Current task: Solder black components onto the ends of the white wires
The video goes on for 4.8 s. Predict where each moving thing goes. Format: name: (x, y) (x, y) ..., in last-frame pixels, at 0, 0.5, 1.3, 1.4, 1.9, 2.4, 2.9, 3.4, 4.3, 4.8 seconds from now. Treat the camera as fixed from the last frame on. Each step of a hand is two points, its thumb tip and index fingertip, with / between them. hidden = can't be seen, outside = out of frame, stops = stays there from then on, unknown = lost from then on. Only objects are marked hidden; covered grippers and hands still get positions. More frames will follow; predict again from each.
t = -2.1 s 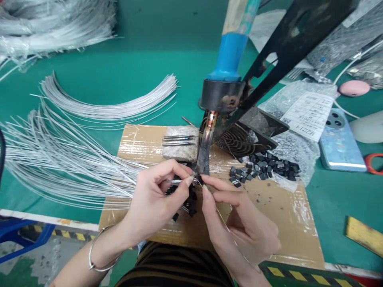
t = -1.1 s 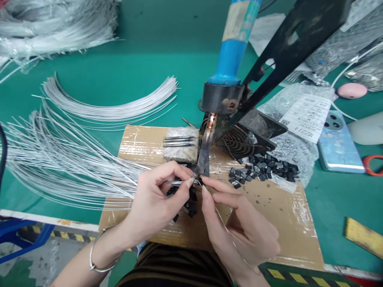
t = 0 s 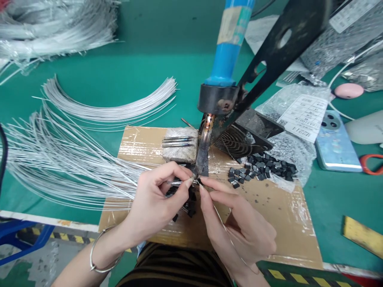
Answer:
thin solder wire: (226, 230) (226, 231) (291, 209) (297, 212) (293, 209) (296, 215) (266, 225) (216, 231) (240, 224) (224, 221)
white wires with black component: (176, 183) (174, 183) (160, 173) (157, 170) hidden hidden hidden hidden hidden hidden
few white wires: hidden hidden hidden (135, 124) (140, 120) (130, 116) (127, 199) (156, 207) (169, 190) (168, 190)
left hand: (190, 183)/(192, 190) (190, 182)/(191, 188) (168, 171)/(167, 175) (160, 162)/(158, 166) (156, 118)/(158, 119) (145, 111)/(147, 110) (154, 200)/(146, 212) (170, 208)/(169, 214) (188, 191)/(181, 201) (187, 192)/(183, 203)
right hand: (206, 190)/(203, 198) (206, 188)/(201, 197) (317, 206)/(272, 195) (328, 211)/(276, 197) (313, 204)/(272, 197) (303, 202)/(270, 199) (253, 214)/(235, 220) (194, 215)/(194, 231) (214, 195)/(205, 197) (194, 198)/(189, 198)

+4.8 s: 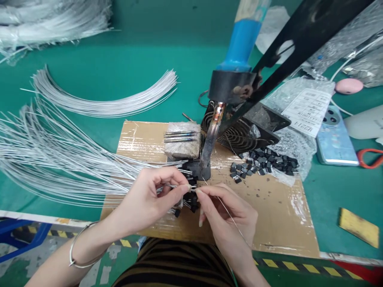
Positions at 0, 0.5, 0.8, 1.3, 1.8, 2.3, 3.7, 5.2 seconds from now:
thin solder wire: (230, 215) (231, 213) (229, 210) (229, 209) (231, 207) (231, 208) (233, 206) (234, 207)
right hand: (198, 193)/(193, 193) (201, 191)/(196, 190) (200, 189)/(194, 186) (198, 192)/(194, 191) (200, 192)/(195, 198) (200, 190)/(194, 193) stops

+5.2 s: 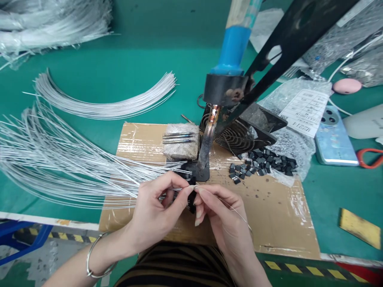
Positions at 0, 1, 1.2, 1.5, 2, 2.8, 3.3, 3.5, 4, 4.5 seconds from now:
thin solder wire: (232, 208) (263, 216) (265, 218) (272, 218) (256, 213) (239, 212) (240, 212) (239, 214) (235, 215) (232, 215)
few white wires: (175, 189) (176, 185) (177, 185) (177, 187) (176, 187) (176, 191) (176, 190) (177, 189) (177, 182) (176, 176)
small black component: (237, 181) (235, 179) (235, 180) (236, 188) (219, 189) (201, 190) (200, 190) (200, 190) (202, 181) (201, 174)
left hand: (189, 188)/(188, 199) (189, 185)/(191, 190) (188, 186)/(192, 192) (189, 188)/(193, 195) (189, 186)/(190, 193) (193, 190)/(195, 198) (194, 190)/(197, 199) (194, 190)/(197, 199) (194, 182)/(196, 189) (193, 176)/(193, 181)
right hand: (201, 190)/(196, 193) (238, 181)/(240, 183) (236, 181)/(238, 184) (235, 186)/(241, 187) (220, 187)/(219, 185) (202, 187)/(200, 186) (202, 187)/(199, 186) (203, 187)/(199, 186) (225, 194)/(222, 207) (211, 192)/(216, 205)

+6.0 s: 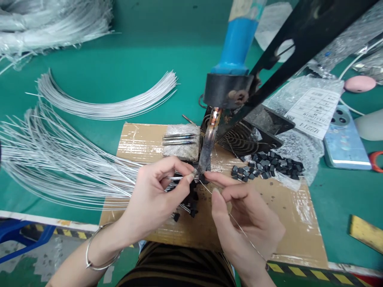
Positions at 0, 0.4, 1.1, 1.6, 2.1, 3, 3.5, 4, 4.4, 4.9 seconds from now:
thin solder wire: (235, 221) (233, 222) (233, 223) (233, 224) (234, 224) (233, 224) (233, 225) (233, 226) (231, 227) (227, 231)
right hand: (212, 194)/(217, 209) (211, 193)/(214, 207) (211, 193)/(212, 208) (211, 193)/(212, 208) (210, 193)/(211, 207) (209, 192)/(211, 206) (209, 192)/(210, 206) (207, 193)/(209, 203) (206, 193)/(209, 204) (206, 193)/(206, 201)

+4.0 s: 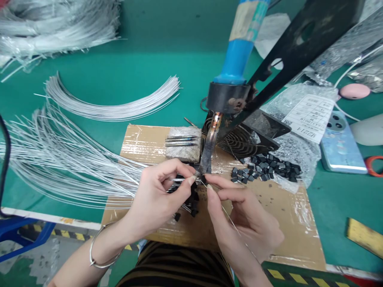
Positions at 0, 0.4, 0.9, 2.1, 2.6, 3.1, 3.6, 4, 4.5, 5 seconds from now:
thin solder wire: (233, 224) (231, 225) (227, 228) (227, 228) (227, 228) (228, 229) (268, 204) (264, 200) (286, 212) (290, 214)
few white wires: (178, 180) (177, 179) (178, 181) (178, 181) (178, 182) (177, 182) (169, 180) (169, 177) hidden hidden
small black component: (202, 179) (202, 180) (202, 180) (202, 181) (202, 181) (201, 182) (193, 181) (193, 179) hidden hidden
left hand: (194, 180)/(194, 186) (194, 180)/(194, 184) (195, 181)/(197, 185) (193, 181)/(195, 188) (192, 183)/(195, 190) (192, 183)/(193, 189) (185, 181)/(185, 186) (181, 177)/(182, 181) (150, 130)/(148, 134) (153, 116)/(152, 119)
right hand: (208, 193)/(210, 201) (207, 193)/(210, 203) (207, 193)/(207, 199) (207, 190)/(206, 197) (208, 188)/(207, 199) (207, 191)/(205, 199) (284, 201)/(251, 189) (272, 197)/(268, 190) (295, 206)/(271, 208) (294, 201)/(268, 206)

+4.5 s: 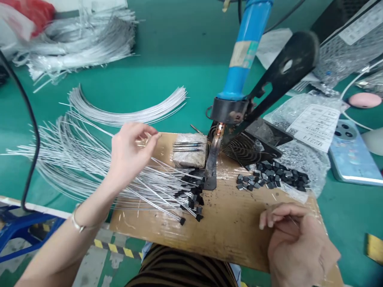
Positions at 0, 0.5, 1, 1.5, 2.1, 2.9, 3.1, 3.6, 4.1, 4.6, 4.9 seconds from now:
thin solder wire: (293, 221) (297, 223) (294, 221) (276, 224) (237, 237) (235, 235) (236, 233) (239, 215) (236, 222) (237, 220) (237, 219)
few white wires: hidden (152, 124) (140, 103) (140, 178) (168, 199) (179, 204) (184, 205) (183, 194) stops
left hand: (159, 136)/(158, 139) (161, 123)/(161, 125) (145, 103)/(140, 105) (158, 183)/(150, 193) (179, 202)/(172, 211) (193, 211)/(193, 220) (202, 208)/(196, 223) (201, 197)/(196, 205) (201, 196)/(196, 205) (201, 200)/(195, 210) (200, 199)/(195, 209)
right hand: (302, 215)/(277, 216) (301, 209)/(274, 214) (294, 208)/(272, 216) (283, 216)/(257, 219) (203, 216)/(211, 234) (207, 216)/(211, 232) (208, 213)/(209, 229) (239, 200)/(215, 204) (208, 204)/(202, 201) (208, 205)/(202, 207) (209, 203)/(203, 206)

